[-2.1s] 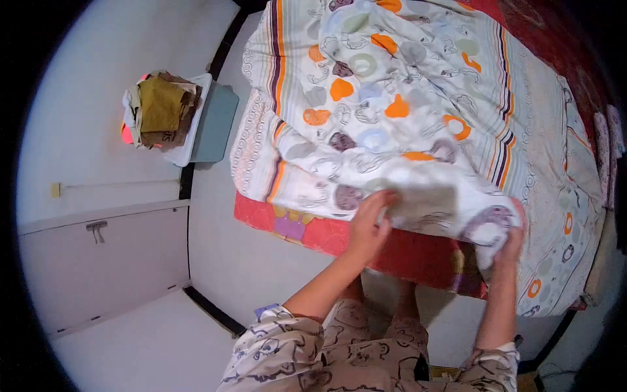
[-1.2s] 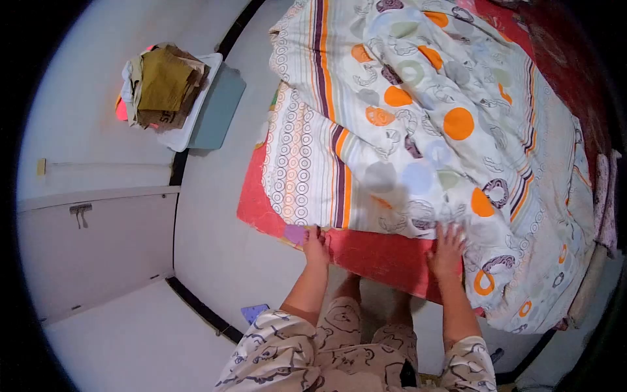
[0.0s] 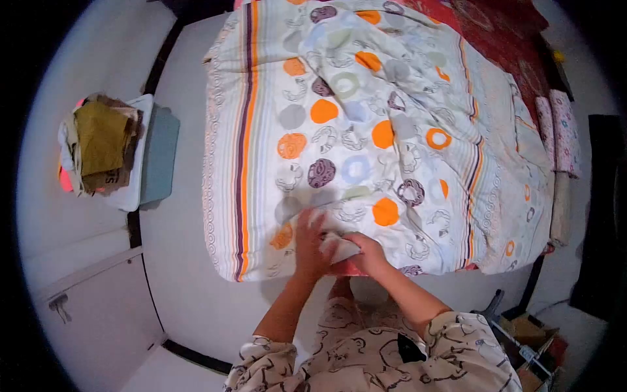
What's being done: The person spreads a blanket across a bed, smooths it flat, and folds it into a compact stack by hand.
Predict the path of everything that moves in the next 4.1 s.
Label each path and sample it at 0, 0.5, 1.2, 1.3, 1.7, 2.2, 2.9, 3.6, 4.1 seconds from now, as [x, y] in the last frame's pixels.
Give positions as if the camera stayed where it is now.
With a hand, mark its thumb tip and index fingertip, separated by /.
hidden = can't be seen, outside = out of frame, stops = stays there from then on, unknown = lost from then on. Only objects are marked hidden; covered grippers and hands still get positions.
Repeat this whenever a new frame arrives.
white blanket with orange circles and stripes: [392, 147] [405, 156] [423, 163] [426, 167] [439, 168] [456, 176] [447, 168] [431, 152] [445, 151]
left hand: [334, 235]/[319, 212] [352, 262]/[353, 228] [348, 248]/[354, 226] [349, 246]/[355, 227] [328, 263]/[326, 252] [417, 243]/[430, 220] [431, 224]/[420, 210] stops
right hand: [348, 253]/[343, 237] [413, 235]/[435, 214] [419, 236]/[428, 215] [418, 237]/[425, 215] [432, 255]/[445, 236] [451, 255]/[462, 239] [484, 237]/[488, 230] [474, 137]/[485, 135] [507, 105]/[512, 106]

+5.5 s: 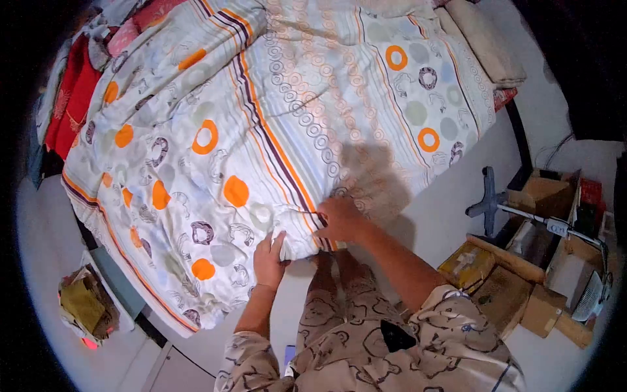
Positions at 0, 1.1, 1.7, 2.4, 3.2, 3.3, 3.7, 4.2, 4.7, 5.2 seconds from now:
white blanket with orange circles and stripes: [260, 137] [298, 126] [337, 95] [352, 89] [318, 62] [320, 65] [308, 68] [326, 58] [311, 87] [318, 89]
left hand: [285, 255]/[283, 235] [339, 173]/[326, 158] [335, 175]/[317, 152] [375, 123]/[366, 100] [399, 96]/[390, 93] [396, 98]/[389, 98] [390, 106]/[384, 109] [380, 117]/[376, 119] [384, 110]/[380, 112] [386, 110]/[383, 112]
right hand: [318, 234]/[323, 217] [368, 180]/[368, 159] [441, 146]/[447, 147] [463, 128]/[473, 118] [402, 105]/[408, 74] [403, 104]/[409, 74] [401, 26]/[406, 16] outside outside [400, 33]/[388, 17]

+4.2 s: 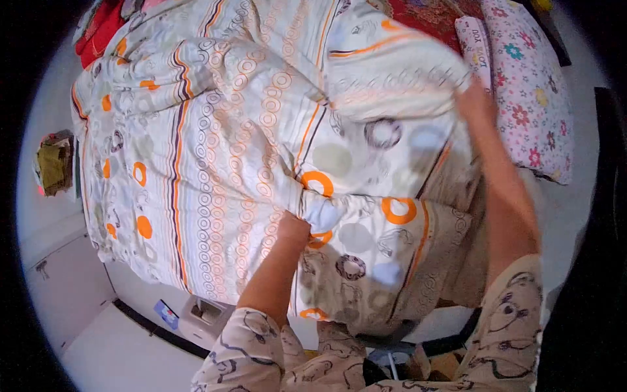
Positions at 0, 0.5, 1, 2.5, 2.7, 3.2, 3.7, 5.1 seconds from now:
white blanket with orange circles and stripes: [255, 147] [250, 155] [251, 164] [264, 170] [261, 182] [240, 191] [237, 182] [260, 208]
left hand: [298, 226]/[295, 224] [300, 227]/[297, 225] [298, 229]/[295, 229] [301, 223]/[299, 204] [302, 226]/[300, 209] [281, 295]/[283, 278] [269, 307]/[277, 296] [237, 309]/[241, 301]
right hand: [455, 87]/[471, 75] [418, 100]/[428, 78] [381, 166]/[385, 135] [391, 256]/[409, 237] [366, 288]/[378, 275] [315, 308]/[329, 310] [325, 300]/[328, 297] [405, 327]/[405, 313]

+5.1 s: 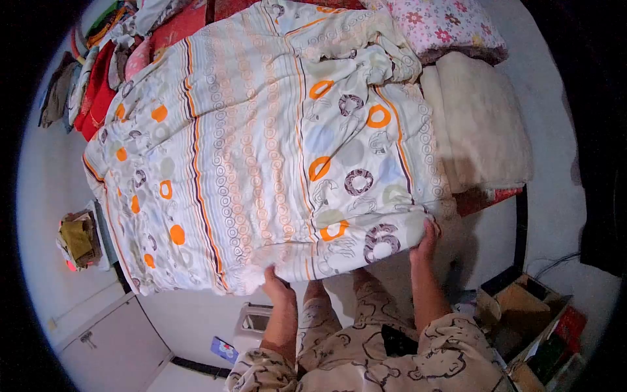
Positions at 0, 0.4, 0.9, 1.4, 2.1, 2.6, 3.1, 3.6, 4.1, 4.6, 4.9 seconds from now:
white blanket with orange circles and stripes: [260, 152] [251, 108] [256, 123] [254, 124] [250, 137] [247, 140] [233, 159] [206, 167] [179, 187] stops
left hand: [269, 261]/[272, 255] [228, 140]/[231, 141] [309, 191]/[301, 169] [298, 199]/[306, 190] [276, 180]/[270, 169] [301, 180]/[289, 150] [302, 230]/[294, 211] [240, 253]/[233, 237] [210, 265]/[208, 255] [183, 241]/[175, 222] [181, 240]/[171, 224]
right hand: [429, 217]/[425, 209] [407, 107]/[412, 102] [394, 171]/[400, 146] [413, 161]/[406, 152] [391, 164]/[393, 147] [357, 164]/[355, 130] [331, 195]/[324, 169] [295, 219]/[290, 196] [218, 232]/[212, 207] [210, 227]/[207, 204] [215, 231]/[208, 212]

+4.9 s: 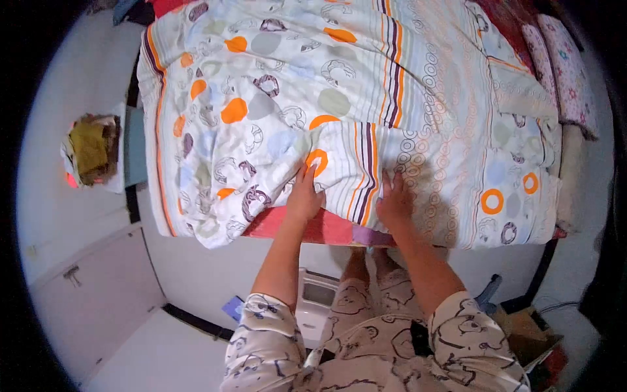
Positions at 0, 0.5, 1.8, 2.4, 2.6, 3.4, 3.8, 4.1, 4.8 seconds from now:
white blanket with orange circles and stripes: [353, 118] [365, 116] [303, 97] [304, 105] [307, 115] [313, 119] [327, 111] [328, 110] [306, 117]
left hand: [318, 191]/[310, 164] [265, 195]/[246, 175] [259, 161]/[260, 144] [230, 185]/[229, 175] [216, 230]/[221, 217] [283, 183]/[285, 160] [263, 172]/[260, 163] [280, 157]/[274, 135] [295, 213]/[297, 194]
right hand: [383, 196]/[387, 170] [409, 147]/[420, 123] [346, 171]/[361, 146] [307, 195]/[307, 179] [300, 233]/[300, 221] [347, 174]/[355, 154] [363, 164]/[369, 149] [354, 149]/[363, 128] [304, 198]/[308, 174]

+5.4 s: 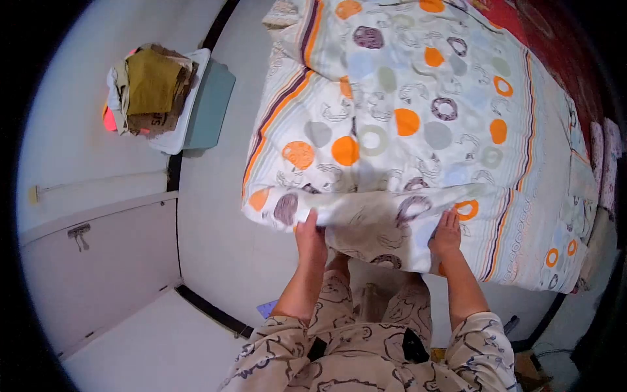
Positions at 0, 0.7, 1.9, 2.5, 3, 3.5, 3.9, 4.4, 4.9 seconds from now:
white blanket with orange circles and stripes: [431, 147] [415, 141] [424, 140] [425, 152] [425, 140] [396, 131] [340, 116] [290, 104] [298, 105]
left hand: [313, 210]/[317, 204] [337, 179]/[337, 152] [264, 233]/[262, 224] [286, 211]/[264, 194] [253, 157]/[245, 129] [308, 183]/[313, 152] [253, 202]/[246, 184] [235, 171]/[236, 158] [234, 150]/[240, 137]
right hand: [434, 236]/[448, 210] [410, 206]/[431, 197] [380, 210]/[394, 182] [385, 187]/[395, 165] [410, 164]/[420, 148] [351, 181]/[374, 155] [333, 183]/[356, 155] [273, 156]/[275, 129] [273, 150]/[279, 148]

